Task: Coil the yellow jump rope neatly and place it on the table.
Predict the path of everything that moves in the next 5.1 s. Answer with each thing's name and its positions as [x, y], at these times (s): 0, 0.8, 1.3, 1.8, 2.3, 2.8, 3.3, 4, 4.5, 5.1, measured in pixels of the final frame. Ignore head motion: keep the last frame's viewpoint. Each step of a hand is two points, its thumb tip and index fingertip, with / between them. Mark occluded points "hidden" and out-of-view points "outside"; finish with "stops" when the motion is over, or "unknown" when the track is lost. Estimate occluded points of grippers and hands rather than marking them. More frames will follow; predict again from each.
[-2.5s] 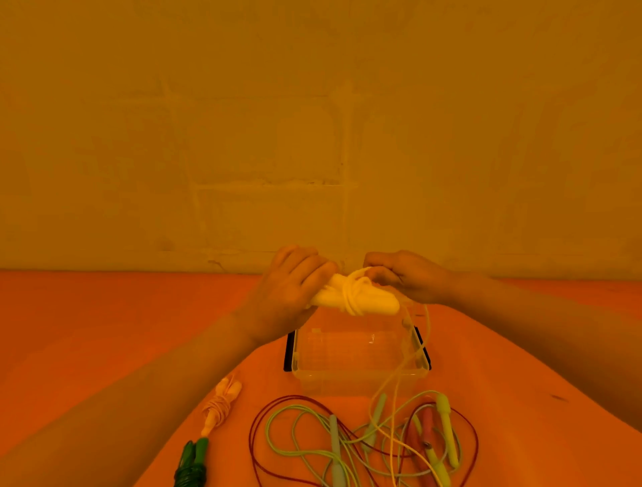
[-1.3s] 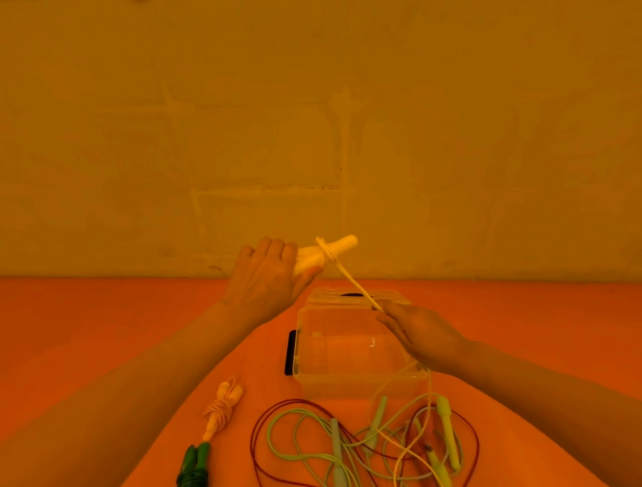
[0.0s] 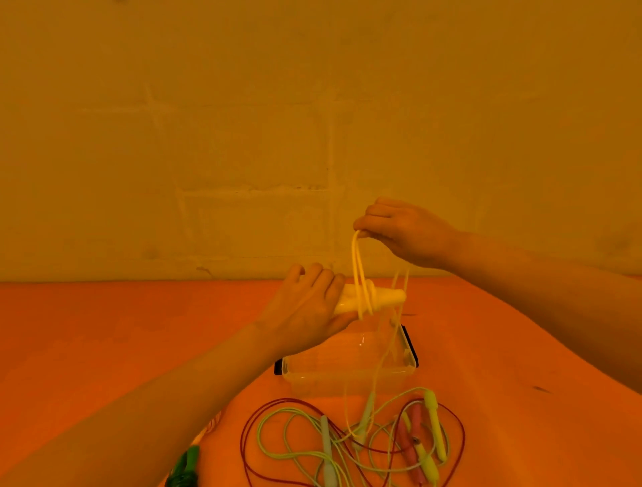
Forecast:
yellow jump rope: [364, 298] [322, 248] [304, 220] [280, 199] [294, 241] [376, 311] [342, 293] [316, 285] [336, 305] [354, 304]
left hand: [354, 308]/[332, 280] [314, 259]/[292, 244] [297, 236]/[273, 237] [272, 213]/[245, 216] [284, 259]/[259, 250] [358, 320]/[347, 288] [328, 299]/[318, 259] [303, 290]/[291, 256] [321, 310]/[312, 272] [339, 309]/[328, 269]
right hand: [357, 226]/[356, 226] [360, 264]/[348, 247] [388, 272]/[363, 244] [385, 263]/[384, 256] [375, 252]/[361, 248] [368, 231]/[367, 223] [387, 247]/[379, 242] [391, 266]/[403, 270] [365, 256]/[378, 261] [351, 242]/[369, 241]

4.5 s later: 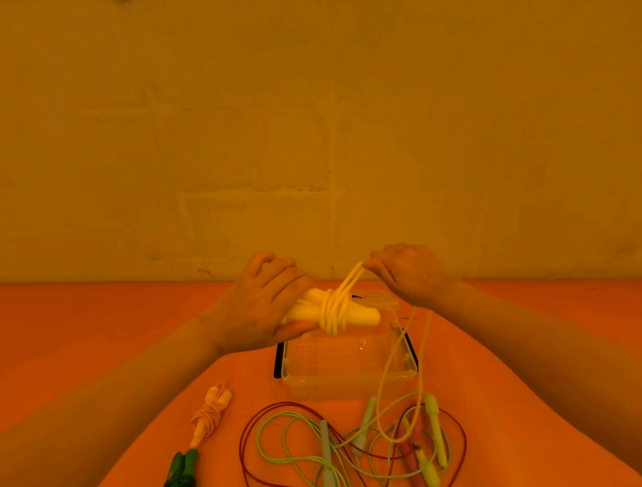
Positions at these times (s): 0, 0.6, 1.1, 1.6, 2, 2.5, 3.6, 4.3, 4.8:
yellow jump rope: [334, 310] [352, 309] [304, 218] [308, 227] [353, 290] [354, 314] [355, 307] [336, 333] [326, 262]
left hand: [319, 315]/[310, 276] [337, 314]/[326, 274] [298, 238]/[276, 233] [302, 243]/[271, 249] [341, 289]/[316, 267] [340, 314]/[333, 275] [325, 317]/[323, 285] [313, 328]/[316, 290] [312, 273]/[297, 246]
right hand: [364, 260]/[378, 265] [350, 246]/[369, 245] [355, 254]/[365, 259] [339, 275]/[350, 268] [339, 270]/[353, 260] [343, 273]/[352, 270] [365, 264]/[374, 259] [373, 270]/[384, 266] [367, 270]/[365, 264]

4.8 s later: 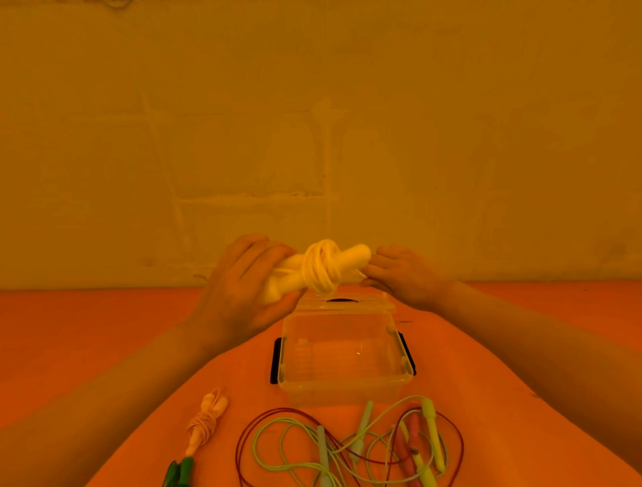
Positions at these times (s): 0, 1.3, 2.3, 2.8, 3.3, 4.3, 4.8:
yellow jump rope: [320, 267] [360, 306] [354, 303] [300, 208] [307, 252] [361, 303] [338, 279]
left hand: [306, 279]/[291, 252] [340, 313]/[341, 280] [337, 315]/[330, 274] [297, 224]/[284, 223] [304, 261]/[283, 247] [333, 317]/[340, 278] [320, 299]/[315, 259]
right hand: [361, 275]/[360, 269] [352, 271]/[356, 261] [368, 277]/[357, 268] [356, 274]/[341, 262] [349, 271]/[337, 261] [361, 251]/[356, 246] [377, 248]/[363, 237]

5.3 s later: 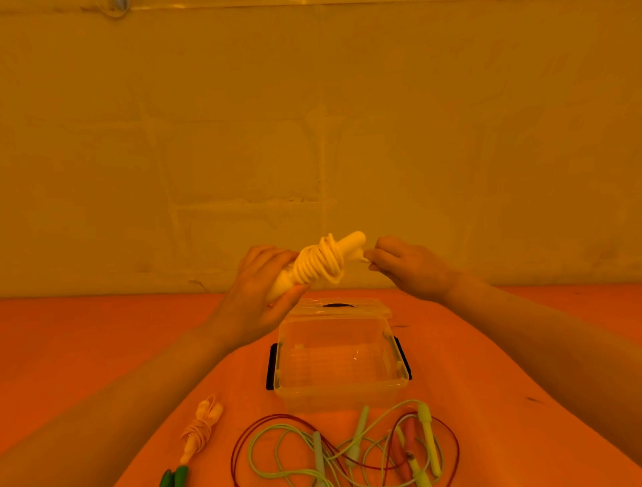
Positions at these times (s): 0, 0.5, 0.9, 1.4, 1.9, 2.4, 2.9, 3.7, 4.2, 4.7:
yellow jump rope: [319, 261] [331, 250] [339, 257] [340, 270] [344, 300] [343, 304] [332, 323] [334, 322] [336, 316] [331, 344]
left hand: [308, 279]/[300, 254] [324, 263]/[315, 269] [334, 269]/[320, 265] [338, 289]/[320, 277] [342, 315]/[332, 285] [346, 300]/[331, 284] [346, 331]/[324, 321] [340, 329]/[326, 322] [341, 324]/[327, 315] [334, 359]/[329, 341]
right hand: [368, 264]/[365, 254] [354, 291]/[346, 283] [351, 284]/[346, 276] [339, 294]/[346, 281] [333, 309]/[351, 286] [333, 297]/[350, 284] [334, 343]/[341, 315] [338, 349]/[345, 322] [344, 328]/[345, 320] [332, 355]/[339, 344]

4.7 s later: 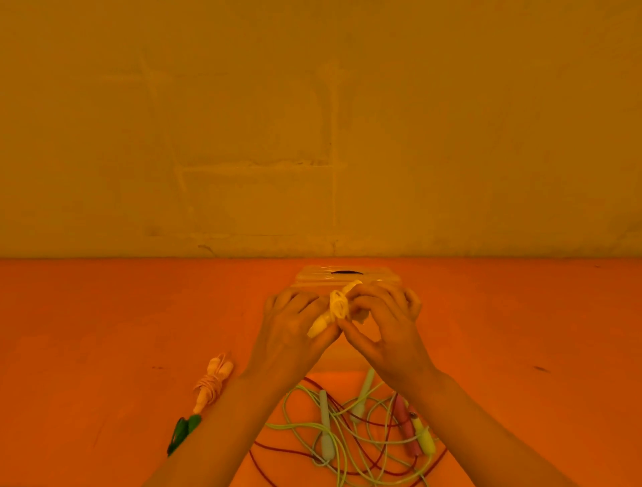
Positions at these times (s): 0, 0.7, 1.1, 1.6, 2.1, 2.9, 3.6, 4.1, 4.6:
yellow jump rope: [338, 304] [327, 348] [327, 352] [326, 346] [333, 348] [335, 341] [334, 348] [338, 350] [348, 358]
left hand: [341, 320]/[337, 302] [336, 361]/[337, 335] [348, 370]/[339, 350] [338, 358]/[332, 346] [342, 363]/[349, 341] [328, 337]/[332, 349] [333, 355]/[329, 355] [335, 357]/[340, 349] [340, 371]/[348, 364]
right hand: [340, 315]/[347, 304] [332, 354]/[326, 339] [335, 352]/[331, 331] [339, 345]/[329, 326] [339, 344]/[335, 331] [335, 346]/[335, 330] [334, 355]/[331, 330] [336, 358]/[331, 325] [341, 367]/[341, 359]

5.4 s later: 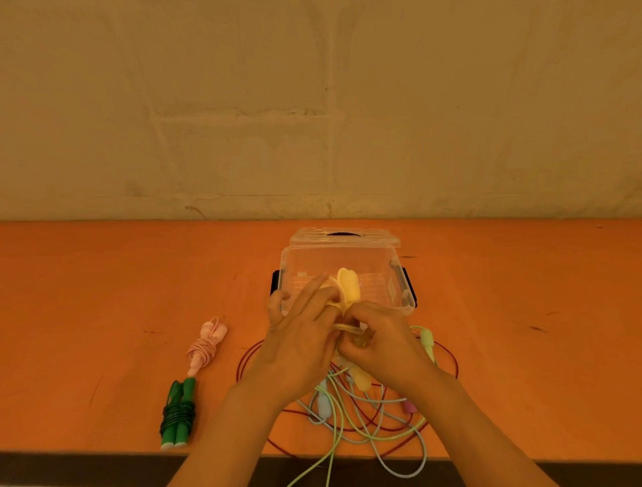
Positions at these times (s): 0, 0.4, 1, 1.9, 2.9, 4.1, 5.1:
yellow jump rope: [350, 328] [348, 331] [342, 347] [346, 352] [354, 366] [353, 352] [354, 349]
left hand: [336, 328]/[342, 323] [334, 339]/[336, 333] [344, 349]/[333, 340] [340, 344]/[339, 342] [345, 366]/[336, 359] [350, 348]/[347, 331] [348, 343]/[353, 336]
right hand: [340, 336]/[342, 334] [340, 333]/[347, 330] [345, 337]/[344, 333] [345, 346]/[346, 340] [354, 350]/[349, 349] [358, 330]/[352, 336] [348, 348]/[348, 333]

